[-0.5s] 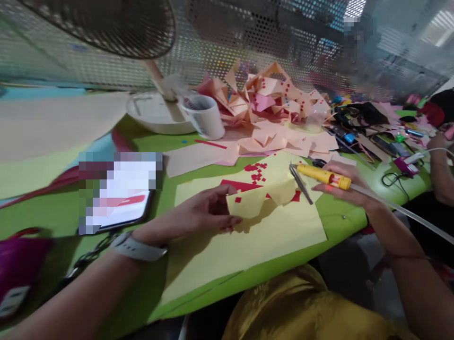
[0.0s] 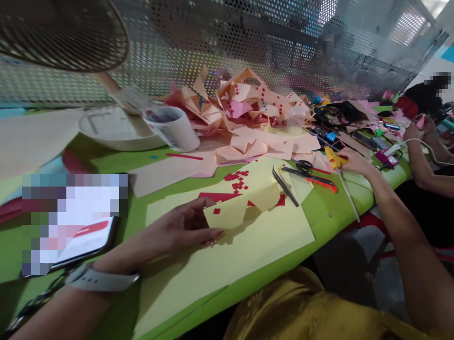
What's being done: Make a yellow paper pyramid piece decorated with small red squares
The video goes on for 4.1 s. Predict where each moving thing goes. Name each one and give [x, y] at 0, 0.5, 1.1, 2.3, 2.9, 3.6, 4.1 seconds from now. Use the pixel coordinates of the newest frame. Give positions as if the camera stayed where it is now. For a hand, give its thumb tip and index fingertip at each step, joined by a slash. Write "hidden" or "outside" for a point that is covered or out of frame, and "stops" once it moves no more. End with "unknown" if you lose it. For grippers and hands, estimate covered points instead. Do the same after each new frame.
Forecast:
metal tweezers: [286, 187] [286, 187] [286, 171] [282, 156] [267, 160] [267, 160] [270, 157]
right hand: [337, 167]/[334, 160] [314, 171]/[317, 172] [294, 181]/[286, 168] [274, 156]/[278, 162] [261, 158]/[262, 160] [262, 158]/[262, 159] [265, 155]/[266, 154]

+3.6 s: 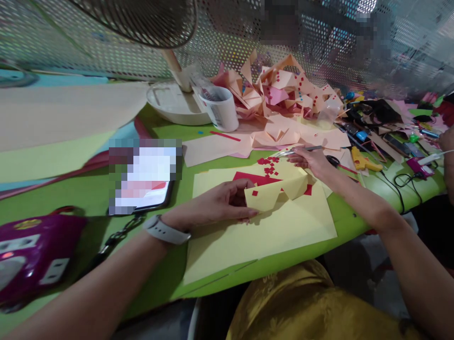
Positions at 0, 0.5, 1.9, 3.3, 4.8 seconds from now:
folded yellow paper piece: [277, 192] [277, 192] [273, 192] [273, 195] [274, 180]
metal tweezers: [299, 151] [303, 148] [293, 183] [308, 189] [298, 177]
small red paper square: hidden hidden [258, 197] [259, 201] [262, 184]
left hand: [262, 213]/[262, 196] [262, 213]/[262, 195] [259, 213]/[262, 193] [265, 205]/[257, 202] [259, 195]/[255, 163]
right hand: [292, 148]/[293, 149] [296, 145]/[297, 144] [284, 181]/[286, 180] [284, 183]/[272, 179] [276, 178]/[268, 165]

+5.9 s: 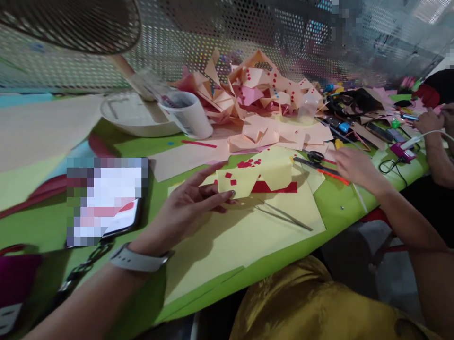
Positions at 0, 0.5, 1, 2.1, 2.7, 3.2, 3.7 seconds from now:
yellow hot glue gun: [340, 147] [354, 143] hidden [263, 193] [265, 193] [264, 195] [261, 194]
right hand: [336, 164]/[325, 153] [356, 152]/[358, 135] unknown

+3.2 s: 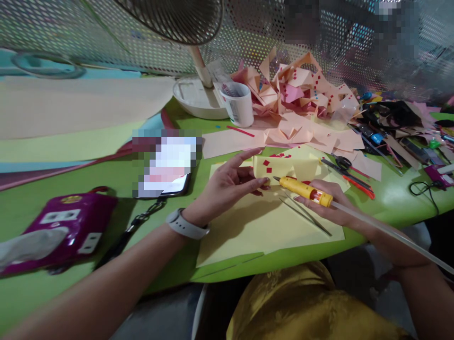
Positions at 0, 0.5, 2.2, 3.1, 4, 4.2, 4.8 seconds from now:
yellow hot glue gun: [305, 191] [304, 190] hidden [377, 164] stops
folded yellow paper piece: [285, 169] [285, 169] [278, 163] [270, 148] [268, 144] [269, 145] [266, 143]
metal tweezers: [306, 215] [306, 215] [306, 215] [306, 215] [324, 190] [317, 187] [311, 151]
small red paper square: [269, 170] [269, 170] [262, 165] [252, 153] [249, 149] [250, 151] [247, 149]
left hand: [270, 180]/[263, 149] [271, 181]/[263, 149] [266, 173]/[256, 145] [260, 165]/[245, 135] [252, 162]/[239, 132] stops

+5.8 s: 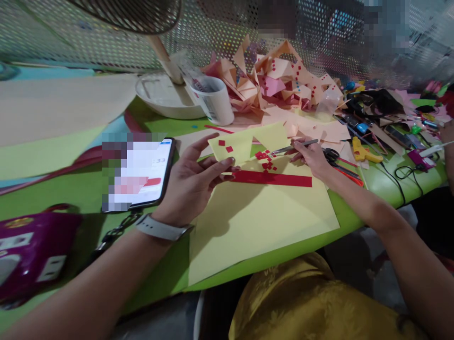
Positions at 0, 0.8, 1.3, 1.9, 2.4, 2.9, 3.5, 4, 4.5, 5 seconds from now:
folded yellow paper piece: [249, 141] [249, 142] [251, 143] [254, 145] [255, 146] [266, 157] [263, 154] [260, 151] [260, 151] [271, 166]
metal tweezers: [294, 147] [293, 147] [292, 149] [311, 137] [335, 121] [294, 157] [294, 159] [294, 159] [294, 158] [296, 162]
small red paper square: [229, 149] [230, 150] [232, 151] [234, 152] [234, 152] [246, 163] [245, 160] [243, 159] [245, 160] [254, 167]
small red paper square: hidden hidden hidden hidden hidden [255, 169] [254, 166] [252, 164] [253, 165] [257, 181]
left hand: [235, 162]/[220, 134] [236, 162]/[220, 135] [237, 162]/[223, 135] [239, 163]/[224, 137] [237, 162]/[225, 136] [247, 171]/[240, 143] [246, 168]/[227, 139] [243, 169]/[214, 136] [245, 169]/[217, 138] [249, 172]/[234, 141]
right hand: [289, 138]/[292, 144] [288, 138]/[292, 144] [287, 139]/[290, 145] [307, 125]/[309, 131] [337, 111]/[337, 114] [293, 146]/[293, 147] [291, 151]/[294, 151] [293, 151]/[293, 151] [293, 150]/[293, 150] [294, 151]/[290, 146]

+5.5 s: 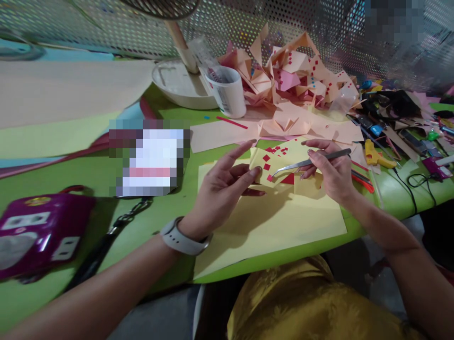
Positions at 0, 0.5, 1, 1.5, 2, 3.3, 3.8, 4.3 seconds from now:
folded yellow paper piece: [284, 168] [284, 167] [284, 167] [284, 167] [283, 172] [288, 176] [269, 160] [281, 167]
metal tweezers: [311, 161] [311, 162] [312, 163] [313, 165] [312, 172] [323, 150] [310, 174] [316, 158]
small red paper square: [267, 167] [267, 167] [267, 166] [267, 166] [270, 170] [267, 175] [245, 156] [259, 162]
small red paper square: [270, 178] [270, 176] [270, 175] [270, 176] [271, 180] [271, 182] [250, 164] [261, 171]
left hand: [262, 171]/[255, 141] [261, 170]/[265, 156] [265, 173]/[264, 156] [268, 177]/[265, 156] [269, 183]/[259, 147] [276, 182]/[260, 148] [255, 163]/[233, 136] [261, 166]/[248, 142]
right hand: [308, 151]/[305, 144] [308, 152]/[305, 147] [308, 153]/[305, 148] [308, 156]/[305, 152] [290, 171]/[285, 160] [303, 156]/[295, 150] [297, 196]/[283, 196] [294, 161]/[293, 157]

